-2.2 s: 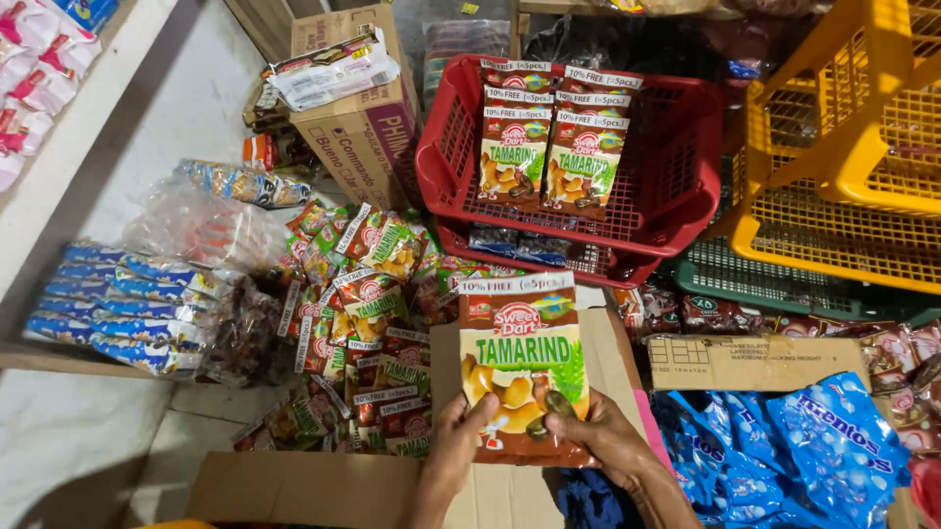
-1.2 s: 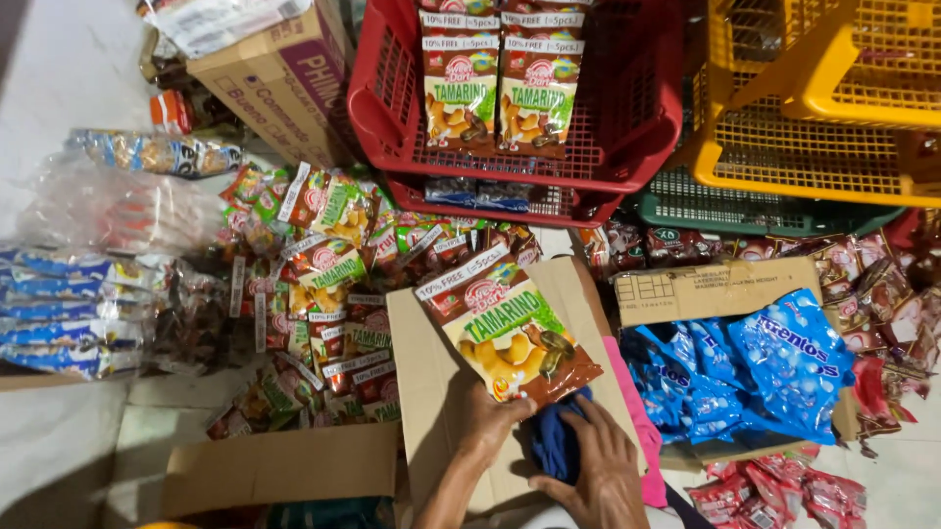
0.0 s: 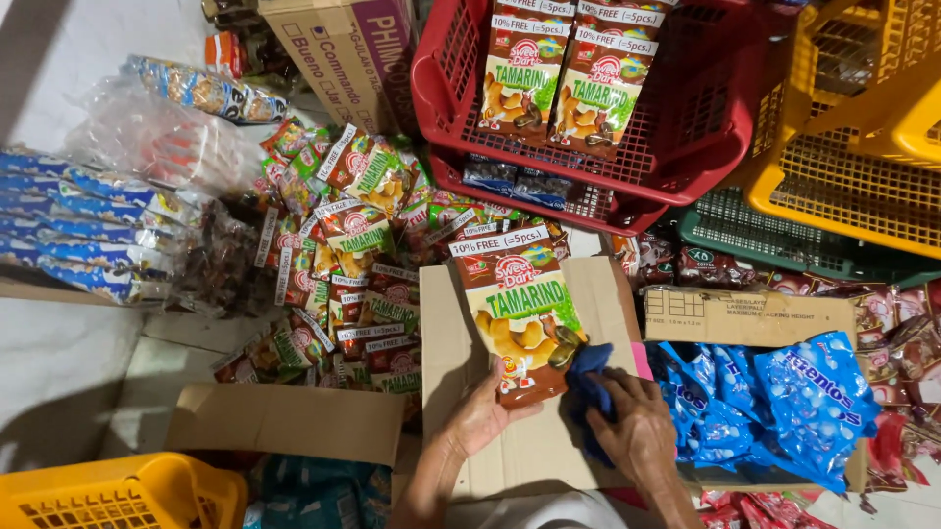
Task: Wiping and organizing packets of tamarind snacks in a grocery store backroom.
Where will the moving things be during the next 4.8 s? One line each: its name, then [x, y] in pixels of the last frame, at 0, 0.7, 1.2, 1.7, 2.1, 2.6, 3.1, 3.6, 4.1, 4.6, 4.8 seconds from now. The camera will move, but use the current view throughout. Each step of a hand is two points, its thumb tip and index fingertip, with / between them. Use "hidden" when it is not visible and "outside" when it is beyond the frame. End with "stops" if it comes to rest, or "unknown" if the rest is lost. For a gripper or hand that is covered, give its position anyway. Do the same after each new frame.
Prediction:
tamarind snack packet: [520, 313] [515, 288] [516, 312] [526, 321] [584, 307] [503, 370] [509, 362] [489, 375] [503, 387] [492, 388] [495, 392]
dark blue cloth: [591, 391] [514, 333] [624, 336] [565, 402] [592, 411] [569, 410] [541, 408] [541, 382] [534, 327] [541, 372] [549, 398]
left hand: [495, 361]/[526, 355] [506, 382]/[515, 370] [501, 377]/[507, 360] [528, 403]/[529, 382] [483, 388]/[482, 360] [452, 346]/[481, 336] [447, 347]/[487, 343] [466, 336]/[486, 336] [477, 333]/[482, 322] [460, 318]/[483, 313] [460, 320]/[481, 315]
right hand: [585, 416]/[587, 375] [523, 368]/[516, 325] [627, 320]/[624, 298] [578, 380]/[565, 371] [616, 399]/[616, 377] [548, 459]/[528, 440] [497, 444]/[472, 397] [540, 344]/[540, 298] [533, 296]/[515, 292] [542, 337]/[519, 330] [551, 371]/[528, 355]

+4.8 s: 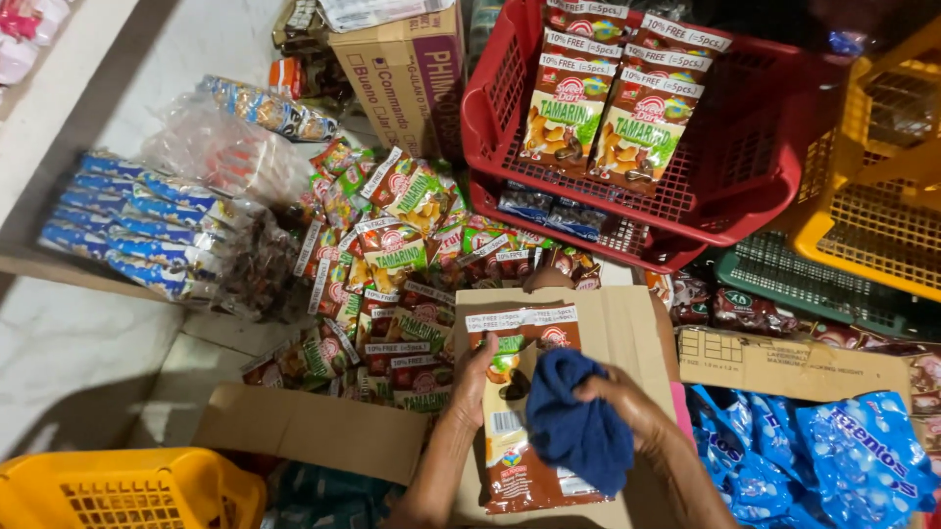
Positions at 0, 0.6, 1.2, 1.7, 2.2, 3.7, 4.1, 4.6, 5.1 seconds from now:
tamarind snack packet: [520, 408] [528, 388] [512, 402] [525, 406] [524, 417] [533, 397] [518, 396] [539, 372] [515, 358]
dark blue cloth: [575, 419] [572, 486] [524, 378] [557, 354] [499, 352] [574, 359] [562, 405] [518, 422] [593, 365]
left hand: [492, 334]/[512, 332] [484, 322]/[502, 321] [483, 321]/[502, 321] [464, 323]/[495, 321] [461, 329]/[491, 330] [496, 334]/[496, 332] [490, 330]/[490, 324] [483, 325]/[477, 330] [475, 316]/[459, 317]
right hand: [580, 392]/[556, 374] [585, 483]/[559, 447] [522, 402]/[540, 345] [532, 335]/[541, 290] [491, 357]/[486, 307] [555, 339]/[549, 303] [547, 393]/[534, 341] [539, 466]/[512, 415] [586, 369]/[593, 326]

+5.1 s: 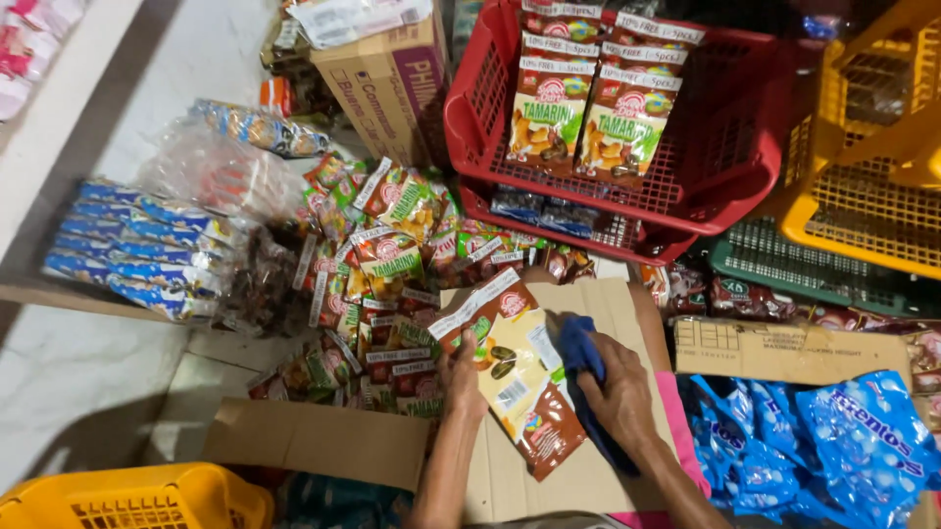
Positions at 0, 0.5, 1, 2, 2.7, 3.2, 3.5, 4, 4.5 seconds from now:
tamarind snack packet: [512, 372] [493, 383] [562, 429] [544, 373] [572, 372] [563, 277] [585, 124] [549, 135] [544, 139]
dark blue cloth: [585, 375] [564, 422] [548, 416] [521, 407] [611, 417] stops
left hand: [469, 333]/[455, 335] [477, 355]/[473, 340] [591, 378]/[551, 341] [519, 396]/[525, 396] [512, 330]/[536, 313] [533, 279]/[536, 265] [542, 165]/[543, 149] [519, 157]/[514, 143] [503, 175]/[496, 164]
right hand: [580, 379]/[583, 336] [566, 437]/[564, 386] unknown

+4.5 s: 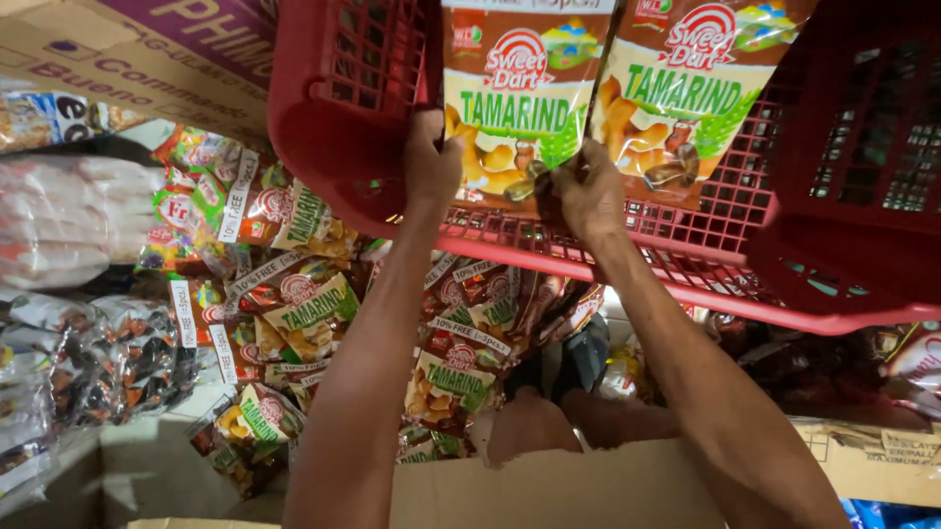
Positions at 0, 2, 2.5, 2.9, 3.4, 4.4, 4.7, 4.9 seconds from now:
tamarind snack packet: [518, 106] [531, 76] stops
tamarind snack packet: hidden hidden [317, 380] [194, 465] outside outside outside outside
dark blue cloth: outside outside outside [606, 507] outside outside outside [444, 526]
left hand: [457, 139]/[444, 118] [339, 385]/[335, 361] [271, 426]/[271, 412] outside/[167, 528] outside outside outside outside
right hand: [557, 173]/[565, 161] [685, 495]/[671, 473] [631, 482]/[627, 459] outside/[615, 501] outside outside outside outside

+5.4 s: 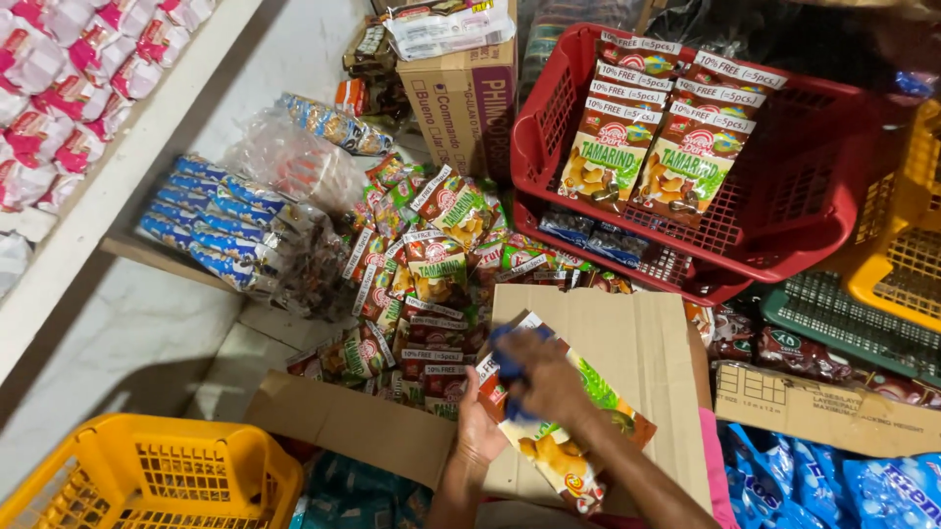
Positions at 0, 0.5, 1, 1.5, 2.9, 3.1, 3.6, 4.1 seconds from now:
tamarind snack packet: [562, 411] [561, 404] [553, 412] [518, 339] [525, 354] [524, 349] [604, 395] [580, 393]
dark blue cloth: [515, 370] [535, 408] [585, 411] [578, 376] [585, 414] [559, 399] [705, 485] [541, 460]
left hand: [466, 371]/[508, 366] [470, 362]/[506, 355] [523, 409]/[546, 397] [503, 351]/[522, 342] [535, 380]/[520, 355] [531, 379]/[521, 361] [590, 419]/[588, 388] [522, 444]/[545, 440]
right hand: [514, 390]/[504, 337] [525, 462]/[516, 394] [582, 445]/[579, 386] [576, 411]/[573, 358] [582, 444]/[570, 390] [569, 434]/[541, 396] [676, 446]/[679, 413] [531, 481]/[530, 428]

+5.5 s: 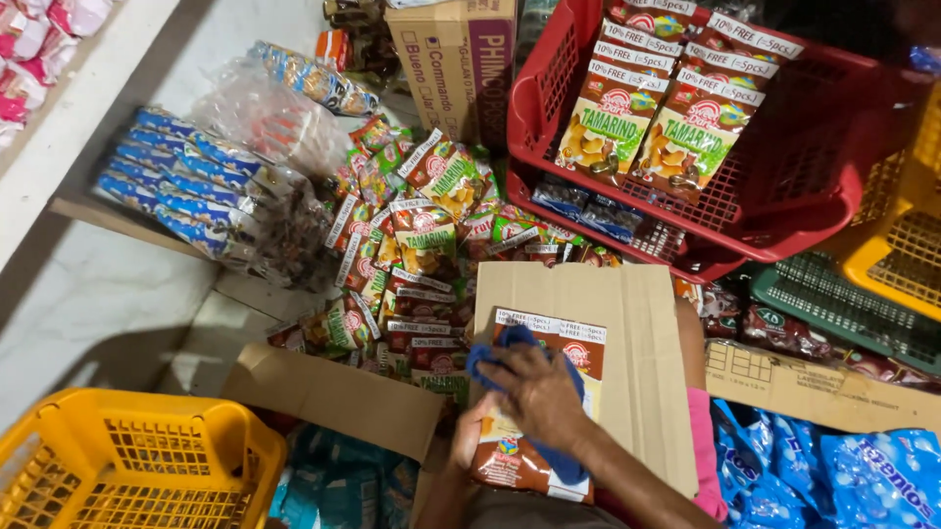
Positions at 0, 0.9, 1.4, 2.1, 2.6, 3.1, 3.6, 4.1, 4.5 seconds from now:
tamarind snack packet: [541, 403] [524, 382] [526, 389] [533, 386] [534, 395] [538, 398] [538, 395] [535, 387] [523, 344]
dark blue cloth: [518, 382] [583, 392] [575, 382] [576, 405] [579, 396] [584, 418] [576, 432] [574, 489] [619, 400]
left hand: [487, 393]/[508, 392] [485, 381]/[507, 381] [513, 401]/[505, 382] [514, 391]/[507, 381] [519, 399]/[510, 390] [522, 410]/[505, 382] [525, 401]/[514, 377] [518, 391]/[511, 385] [512, 368]/[513, 352]
right hand: [493, 403]/[484, 366] [571, 373]/[571, 343] [557, 349]/[563, 320] [561, 363]/[554, 350] [558, 359]/[551, 350] [563, 384]/[556, 376] [568, 396]/[568, 378] [579, 470]/[570, 435] [630, 371]/[639, 345]

